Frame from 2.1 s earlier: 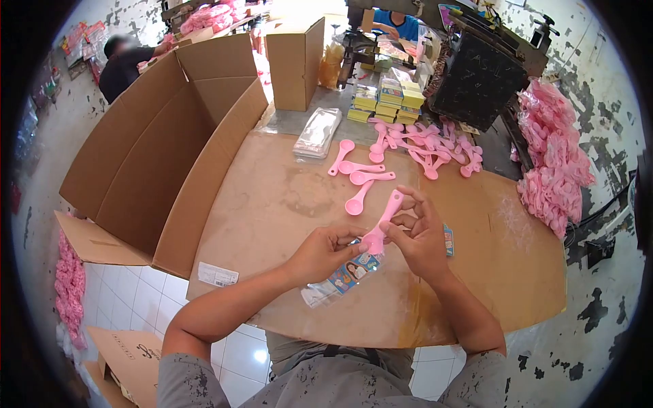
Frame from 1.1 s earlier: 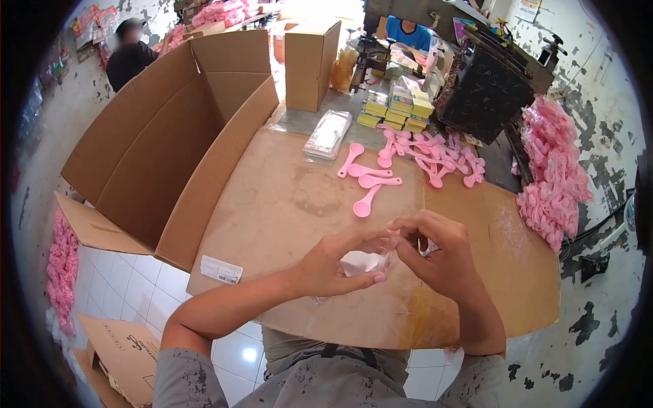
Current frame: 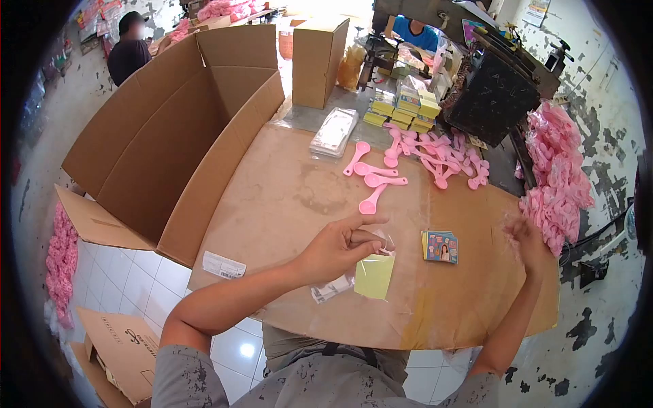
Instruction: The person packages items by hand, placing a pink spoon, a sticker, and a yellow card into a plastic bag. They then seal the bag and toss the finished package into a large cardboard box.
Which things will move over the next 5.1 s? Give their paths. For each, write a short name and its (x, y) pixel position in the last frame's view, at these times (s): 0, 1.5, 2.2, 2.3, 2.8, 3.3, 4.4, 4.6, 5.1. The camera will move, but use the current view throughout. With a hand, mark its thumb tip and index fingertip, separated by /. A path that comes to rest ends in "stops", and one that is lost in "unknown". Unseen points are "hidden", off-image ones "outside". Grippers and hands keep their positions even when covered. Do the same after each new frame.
blue picture card with yellow back: (374, 276) (385, 267) (391, 255) (390, 256) hidden hidden hidden hidden hidden
clear plastic bag: (375, 269) (386, 265) (391, 252) (391, 254) hidden hidden hidden hidden hidden
pink plastic spoon: (372, 199) (372, 199) (372, 199) (372, 199) (372, 199) (372, 199) (372, 199) (372, 199) (394, 218)
blue picture card with yellow back: (442, 247) (442, 247) (442, 247) (443, 246) (447, 245) (423, 240) (399, 254) (376, 264) (372, 255)
clear plastic bag: (335, 286) (335, 286) (335, 286) (335, 286) (352, 266) (349, 264) (353, 273) (353, 269) (351, 266)
left hand: (377, 245)/(386, 223) (376, 242)/(384, 239) (380, 250)/(388, 234) (368, 249)/(374, 236) (367, 244)/(367, 222) (365, 244)/(370, 231) (378, 264)/(385, 231) (377, 257)/(381, 223) (377, 246)/(380, 224)
right hand: (516, 229)/(515, 222) (408, 252)/(404, 245) (408, 258)/(404, 240) (417, 253)/(412, 237) (452, 245)/(452, 233) (424, 249)/(427, 245) (406, 250)/(404, 242) (399, 228)/(390, 224) (408, 229)/(401, 219)

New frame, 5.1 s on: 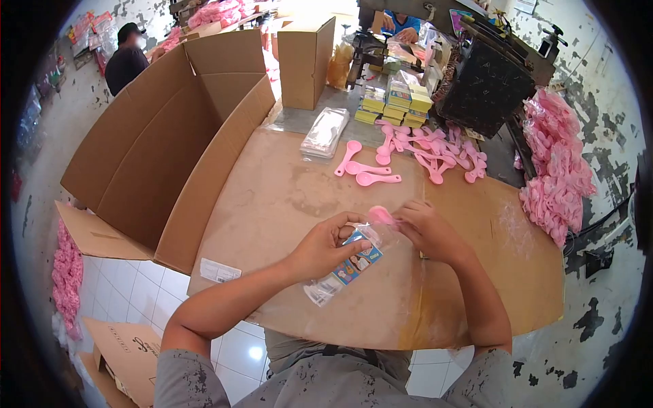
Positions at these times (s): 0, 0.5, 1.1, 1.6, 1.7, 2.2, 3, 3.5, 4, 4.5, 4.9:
pink plastic spoon: (387, 217) (391, 251) (351, 283) (388, 254) (385, 256) (365, 300) (354, 308) (355, 307) (365, 293) (371, 292) (377, 288)
blue picture card with yellow back: (356, 258) (355, 269) (352, 288) (359, 282) (360, 281) (367, 275) (363, 284) (363, 282) (366, 268) (368, 269) (376, 263)
clear plastic bag: (345, 267) (346, 273) (350, 282) (368, 260) (369, 254) (367, 268) (364, 280) (364, 278) (367, 263) (368, 265) (376, 264)
left hand: (368, 247)/(372, 224) (370, 256)/(378, 244) (373, 268)/(385, 251) (377, 273)/(390, 243) (376, 265)/(388, 240) (364, 248)/(377, 227) (364, 261)/(373, 233) (366, 255)/(376, 233) (362, 240)/(368, 219) (362, 236)/(371, 229) (365, 243)/(371, 239)
right hand: (401, 228)/(393, 218) (402, 251)/(394, 243) (386, 277)/(374, 261) (397, 240)/(400, 231) (392, 243)/(391, 230) (406, 214)/(409, 200) (391, 244)/(392, 238) (424, 220)/(427, 213) (532, 246)/(538, 225) (386, 252)/(383, 237) (397, 249)/(394, 243)

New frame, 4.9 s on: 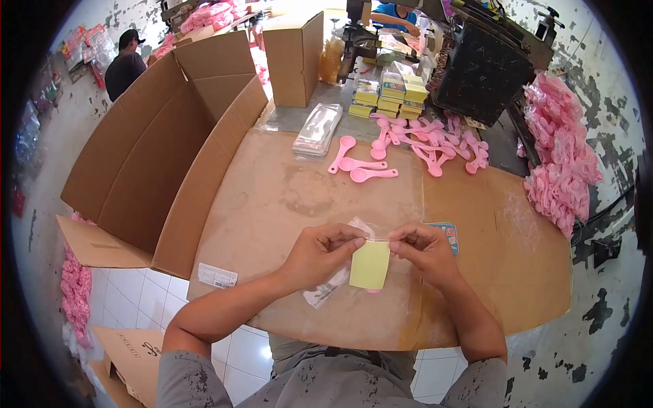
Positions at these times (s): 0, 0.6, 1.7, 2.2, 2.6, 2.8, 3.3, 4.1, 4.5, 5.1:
pink plastic spoon: (372, 290) (372, 292) (218, 115) hidden hidden hidden hidden hidden hidden hidden
blue picture card with yellow back: (369, 264) (370, 265) (203, 139) hidden hidden hidden hidden hidden hidden hidden
clear plastic bag: (369, 264) (370, 266) (207, 135) hidden hidden hidden hidden hidden hidden hidden
pink plastic spoon: (372, 174) (372, 174) (372, 174) (372, 174) (372, 174) (372, 174) (372, 174) (375, 188) (396, 221) (344, 279)
blue picture card with yellow back: (444, 237) (444, 237) (444, 237) (439, 236) (385, 249) (391, 242) (388, 256) (349, 256) (347, 258) (343, 289)
clear plastic bag: (329, 283) (329, 283) (329, 283) (338, 264) (336, 264) (334, 263) (338, 271) (341, 264) (339, 266) (341, 285)
left hand: (358, 243)/(365, 238) (358, 245)/(367, 238) (223, 164)/(261, 150) (344, 242)/(338, 235) (345, 231)/(344, 224) (350, 233)/(350, 221) (361, 253)/(368, 227) (356, 237)/(362, 221) (356, 238)/(361, 221) (363, 257)/(375, 246)
right hand: (392, 248)/(389, 242) (397, 250)/(390, 244) (441, 226)/(442, 207) (449, 227)/(452, 219) (399, 253)/(398, 245) (405, 253)/(402, 241) (404, 253)/(399, 237) (383, 192)/(375, 177) (403, 229)/(396, 219) (387, 223)/(343, 216)

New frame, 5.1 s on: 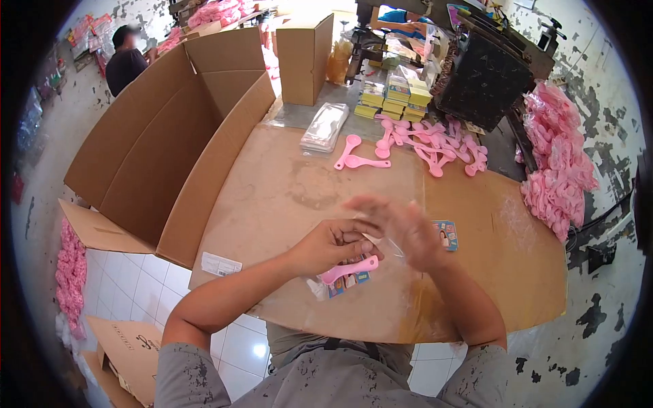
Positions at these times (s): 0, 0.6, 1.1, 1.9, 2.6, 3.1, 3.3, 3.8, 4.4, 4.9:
pink plastic spoon: (349, 269) (380, 234) (368, 267) (350, 310) (354, 295) (367, 292) (372, 285) (378, 284) (379, 286) (362, 201)
blue picture card with yellow back: (349, 278) (356, 276) (362, 274) (359, 288) (359, 272) (367, 268) (372, 263) (378, 262) (377, 259) (333, 175)
clear plastic bag: (348, 273) (356, 246) (357, 268) (359, 283) (361, 267) (369, 265) (373, 259) (381, 259) (382, 258) (335, 175)
left hand: (369, 248)/(380, 238) (368, 260)/(381, 231) (365, 246)/(370, 218) (370, 260)/(378, 229) (364, 244)/(369, 215) (368, 239)/(373, 225) (366, 239)/(373, 229) (362, 245)/(374, 241) (367, 239)/(376, 233) (318, 186)/(320, 175)
right hand: (395, 212)/(353, 206) (396, 224)/(394, 217) (378, 231)/(376, 216) (383, 237)/(385, 229) (529, 221)/(532, 209) (396, 246)/(393, 229) (389, 240)/(385, 230) (404, 245)/(395, 237) (395, 250)/(390, 230) (421, 233)/(417, 219)

